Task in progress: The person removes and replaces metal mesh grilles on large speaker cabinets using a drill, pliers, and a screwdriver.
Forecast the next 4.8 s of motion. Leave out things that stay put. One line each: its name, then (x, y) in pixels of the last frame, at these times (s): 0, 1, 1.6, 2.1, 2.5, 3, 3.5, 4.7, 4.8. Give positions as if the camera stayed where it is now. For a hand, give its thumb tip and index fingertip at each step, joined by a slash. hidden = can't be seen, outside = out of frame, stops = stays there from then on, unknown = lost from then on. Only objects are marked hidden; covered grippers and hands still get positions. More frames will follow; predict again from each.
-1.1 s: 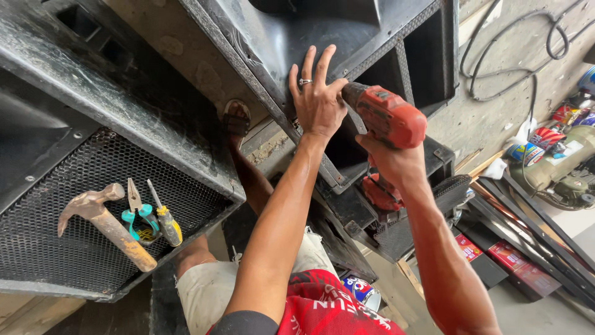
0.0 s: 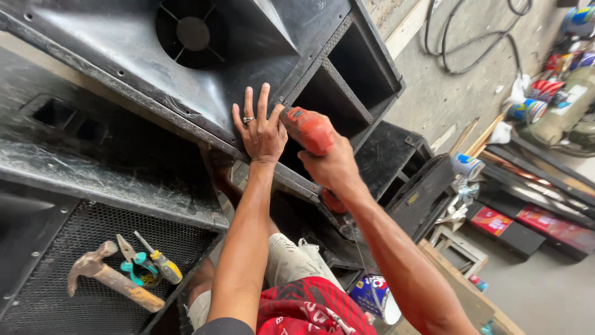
red cordless drill: (314, 140) (306, 132) (356, 169) (379, 224) (366, 233) (332, 191) (306, 169) (311, 136) (313, 134)
left hand: (282, 115)/(282, 114) (290, 116)/(271, 91) (287, 126)/(288, 117) (282, 122)/(281, 119) (281, 120)/(277, 119) (273, 138)/(268, 141) (295, 139)/(297, 142) (295, 119)/(295, 113) (296, 119)/(297, 112)
right hand: (294, 155)/(307, 128) (305, 157)/(316, 118) (344, 183)/(354, 150) (363, 233)/(377, 210) (351, 238)/(361, 216) (331, 201)/(335, 179) (312, 181)/(320, 148) (307, 158)/(318, 117) (310, 160)/(320, 117)

